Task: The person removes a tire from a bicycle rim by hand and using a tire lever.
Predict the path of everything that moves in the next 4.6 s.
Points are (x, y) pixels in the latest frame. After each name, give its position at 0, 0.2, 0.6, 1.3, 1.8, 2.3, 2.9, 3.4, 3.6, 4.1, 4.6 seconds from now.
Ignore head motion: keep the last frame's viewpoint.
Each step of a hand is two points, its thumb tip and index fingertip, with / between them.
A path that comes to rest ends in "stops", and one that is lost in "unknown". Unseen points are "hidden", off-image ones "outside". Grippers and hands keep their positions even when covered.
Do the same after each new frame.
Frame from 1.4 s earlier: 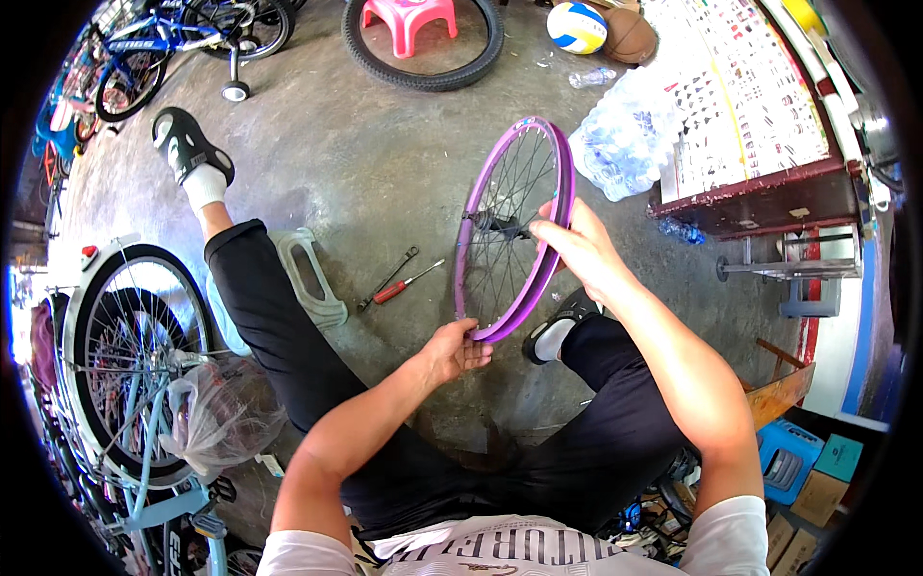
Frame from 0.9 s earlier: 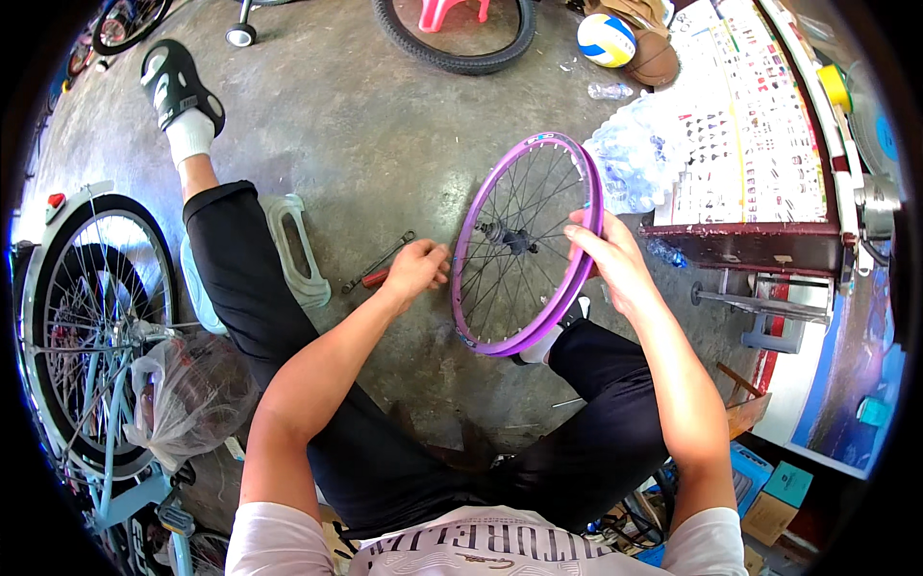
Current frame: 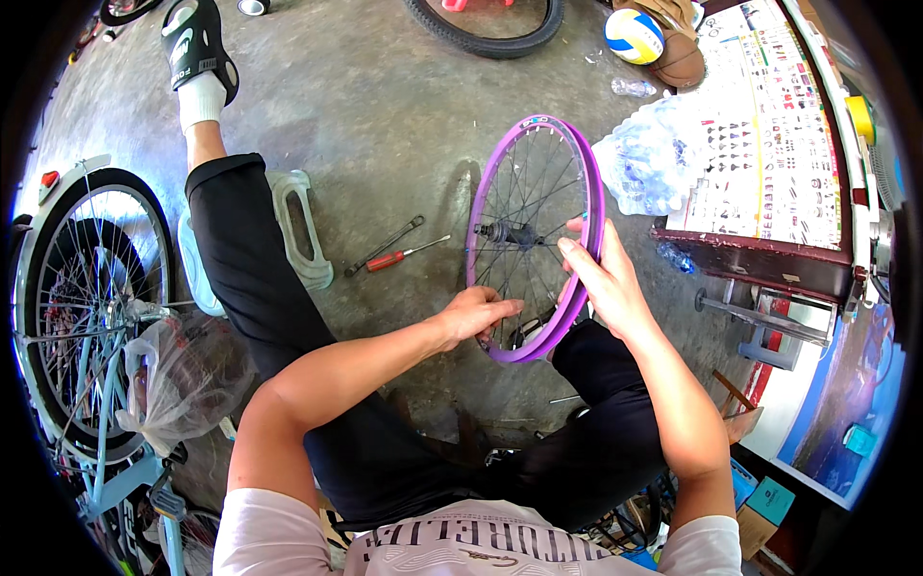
purple spoked bicycle wheel rim: (534, 238) (535, 238) (533, 237) (535, 238) (539, 239) (550, 234) (548, 226) (546, 214) (543, 213) (539, 213) (535, 214)
left hand: (523, 305)/(503, 317) (521, 303)/(503, 315) (520, 300)/(504, 313) (516, 301)/(502, 322) (525, 291)/(509, 318) (492, 280)/(480, 273) (509, 294)/(493, 295) (507, 275)/(493, 274) (498, 281)/(483, 278) (494, 301)/(478, 291) (486, 300)/(473, 289)
right hand: (563, 239)/(571, 229) (569, 239)/(580, 229) (569, 237)/(581, 226) (574, 237)/(582, 226) (586, 230)/(591, 222) (611, 213)/(610, 212) (602, 214)/(615, 205) (608, 214)/(621, 203) (599, 213)/(616, 197) (614, 208)/(603, 196) (608, 212)/(600, 195)

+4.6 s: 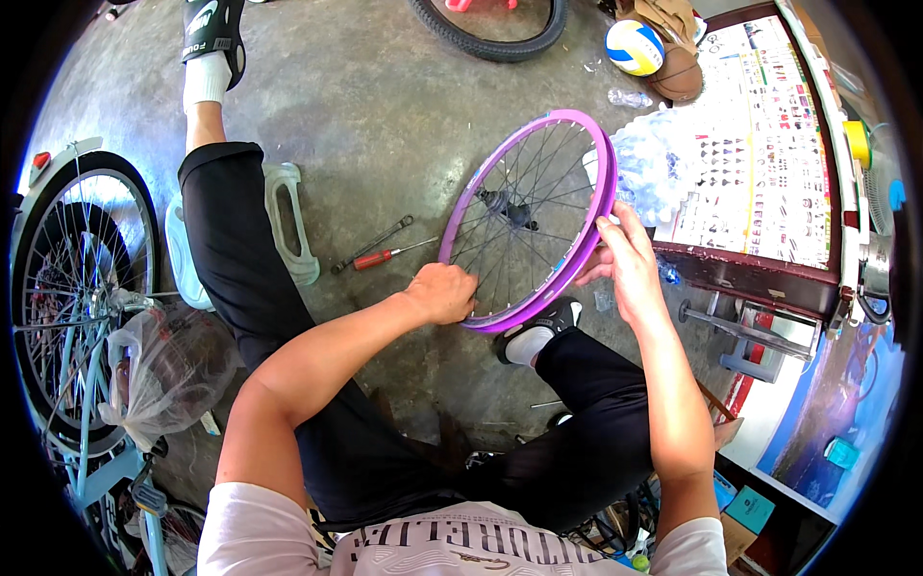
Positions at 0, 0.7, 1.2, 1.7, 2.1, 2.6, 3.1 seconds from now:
left hand: (472, 304)/(459, 292) (478, 302)/(465, 292) (479, 304)/(466, 294) (478, 312)/(469, 301) (478, 319)/(469, 305) (530, 312)/(521, 292) (519, 294)/(510, 278)
right hand: (601, 224)/(593, 205) (590, 243)/(591, 203) (597, 239)/(591, 209) (587, 245)/(579, 239) (608, 233)/(612, 241) (603, 208)/(595, 226) (596, 189)/(584, 200)

